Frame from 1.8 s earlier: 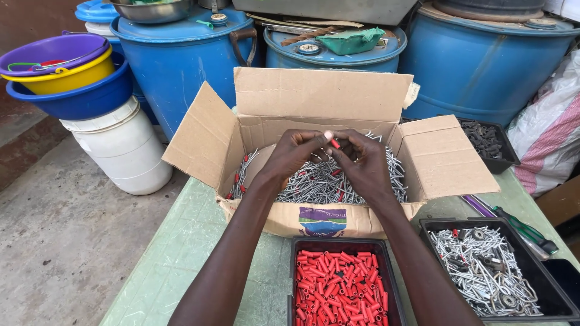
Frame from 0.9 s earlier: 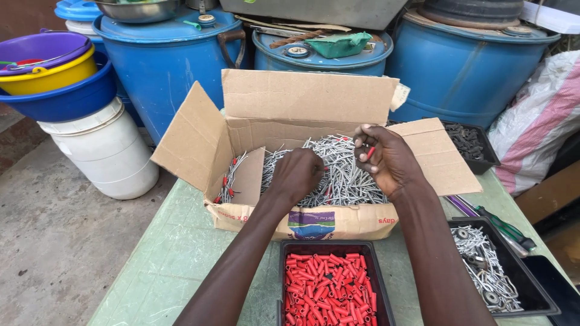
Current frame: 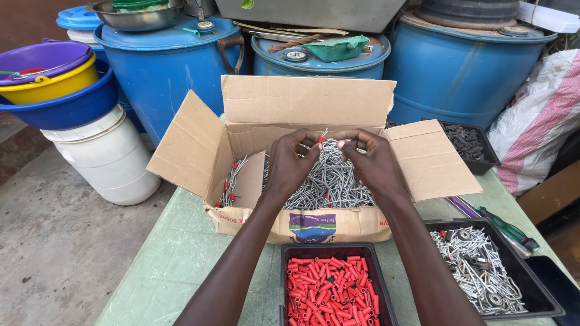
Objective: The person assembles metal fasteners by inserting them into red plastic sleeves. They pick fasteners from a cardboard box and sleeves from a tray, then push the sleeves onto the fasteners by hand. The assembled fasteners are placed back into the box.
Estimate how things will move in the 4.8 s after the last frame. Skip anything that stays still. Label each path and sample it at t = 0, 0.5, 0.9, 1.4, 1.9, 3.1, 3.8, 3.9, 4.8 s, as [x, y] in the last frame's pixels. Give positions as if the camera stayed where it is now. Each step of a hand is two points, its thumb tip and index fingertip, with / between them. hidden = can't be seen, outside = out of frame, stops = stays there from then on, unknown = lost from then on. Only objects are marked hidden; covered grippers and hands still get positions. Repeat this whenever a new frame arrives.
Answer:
metal fastener with red sleeve: [322, 139] [334, 146] [325, 158] [328, 151] [329, 143] hidden hidden hidden hidden
metal fastener with red sleeve: hidden hidden hidden hidden hidden [345, 139] [339, 144] [342, 137] [323, 138]
left hand: [318, 148]/[321, 141] [330, 153]/[335, 147] [325, 162]/[323, 162] [327, 155]/[328, 154] [324, 148]/[327, 133] [299, 145]/[298, 132] [303, 146]/[303, 134] [305, 148]/[308, 133] [317, 144]/[320, 132]
right hand: [339, 146]/[335, 138] [343, 141]/[338, 139] [366, 135]/[361, 135] [343, 139]/[339, 140] [331, 144]/[328, 137] [354, 133]/[342, 138] [344, 148]/[341, 143] [348, 142]/[344, 134] [329, 152]/[323, 150]

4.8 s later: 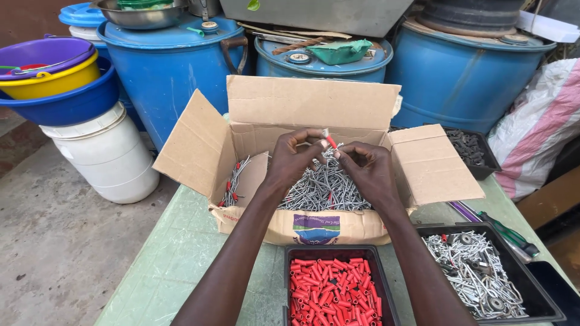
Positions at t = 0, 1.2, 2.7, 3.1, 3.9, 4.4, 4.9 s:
metal fastener with red sleeve: [331, 141] [329, 148] [329, 165] [332, 149] [332, 159] [337, 148] [351, 147]
left hand: [324, 146]/[328, 134] [329, 153]/[332, 150] [329, 168]/[330, 167] [327, 155]/[334, 147] [329, 166]/[332, 162] [334, 163]/[336, 136] [326, 194]/[335, 191]
right hand: [336, 155]/[330, 152] [327, 164]/[321, 165] [372, 140]/[372, 140] [350, 145]/[346, 144] [363, 139]/[360, 140] [339, 149]/[338, 145] [355, 144]/[349, 144]

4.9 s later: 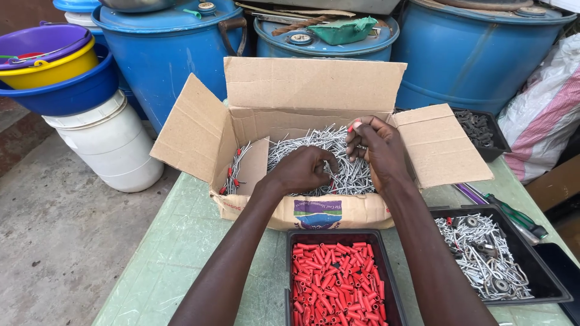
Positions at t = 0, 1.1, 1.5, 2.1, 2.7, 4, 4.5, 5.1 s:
metal fastener with red sleeve: hidden [336, 154] [322, 127] [304, 120] [312, 123] hidden hidden hidden
left hand: [325, 179]/[334, 176] [335, 155]/[340, 144] [323, 128]/[324, 116] [301, 116]/[300, 110] [309, 119]/[307, 111] [306, 127]/[312, 117] [302, 129]/[305, 115] [310, 137]/[317, 125]
right hand: [354, 127]/[348, 127] [363, 123]/[355, 123] [337, 135]/[331, 135] [326, 142]/[323, 149] [327, 141]/[322, 147] [350, 207]/[343, 208] [347, 180]/[335, 175] [350, 177]/[341, 176]

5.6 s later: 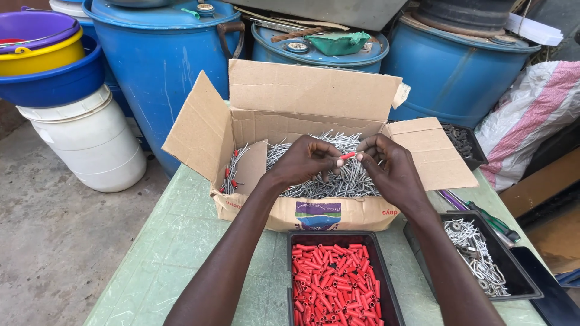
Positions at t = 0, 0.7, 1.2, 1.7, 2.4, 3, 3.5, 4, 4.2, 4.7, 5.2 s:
metal fastener with red sleeve: [348, 156] [349, 155] [352, 151] [370, 148] hidden hidden hidden hidden hidden hidden hidden
left hand: [340, 167]/[347, 161] [341, 166]/[345, 166] [341, 165]/[345, 165] [331, 168]/[336, 169] [271, 116]/[280, 109] [269, 118]/[276, 109] [271, 120]/[279, 109] [270, 121]/[280, 110] [272, 120]/[282, 110] [224, 95]/[232, 89] [217, 95]/[227, 88]
right hand: [360, 157]/[355, 149] [354, 156]/[352, 155] [356, 153]/[353, 150] [374, 145]/[367, 151] [309, 155]/[301, 152] [299, 166]/[295, 171] [301, 170]/[294, 171] [297, 169]/[294, 169] [293, 169]/[292, 170] [312, 119]/[306, 142] [237, 150]/[239, 147]

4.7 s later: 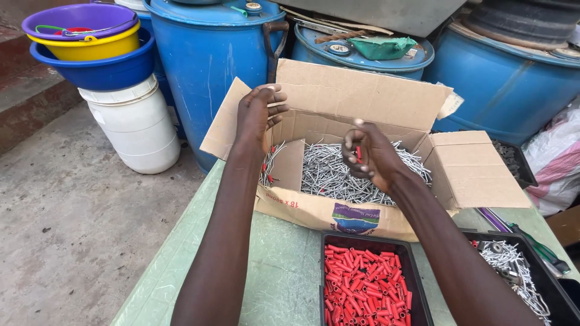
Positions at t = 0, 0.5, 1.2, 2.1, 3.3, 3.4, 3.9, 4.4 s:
metal fastener with red sleeve: hidden hidden hidden [316, 130] [340, 144] [340, 144] [340, 147] [338, 152]
left hand: [273, 92]/[280, 86] [266, 91]/[274, 86] [271, 93]/[280, 89] [314, 111]/[317, 107] [337, 140]/[340, 140] [337, 140]/[339, 139] [340, 144]/[347, 140] [335, 145]/[343, 140]
right hand: [356, 122]/[347, 143] [273, 146]/[275, 143] [283, 139]/[283, 142] [323, 138]/[323, 143] [344, 154]/[342, 154] [346, 151]/[339, 149] [341, 152]/[340, 159] [338, 158]/[339, 165]

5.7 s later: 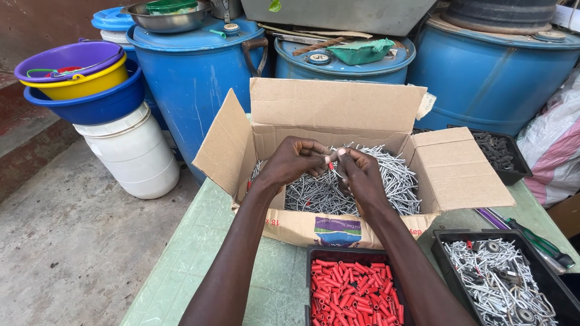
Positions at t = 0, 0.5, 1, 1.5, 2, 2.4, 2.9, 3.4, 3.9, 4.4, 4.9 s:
metal fastener with red sleeve: [331, 166] [326, 157] [325, 145] [315, 149] [313, 144] [315, 140] [318, 146] [333, 164] hidden hidden hidden
left hand: [327, 163]/[331, 153] [322, 154]/[327, 148] [323, 151]/[328, 144] [315, 144]/[317, 142] [313, 137]/[314, 134] [314, 136]/[315, 135] [319, 143]/[320, 142] [336, 160]/[341, 151] [277, 115]/[288, 114] [250, 108]/[261, 106] [258, 116]/[269, 111]
right hand: [339, 152]/[327, 158] [332, 158]/[330, 154] [325, 160]/[320, 166] [322, 168]/[317, 174] [324, 160]/[319, 158] [321, 168]/[317, 170] [320, 172]/[320, 173] [347, 139]/[329, 161] [359, 297]/[343, 270] [256, 181]/[252, 172] [243, 175]/[247, 167]

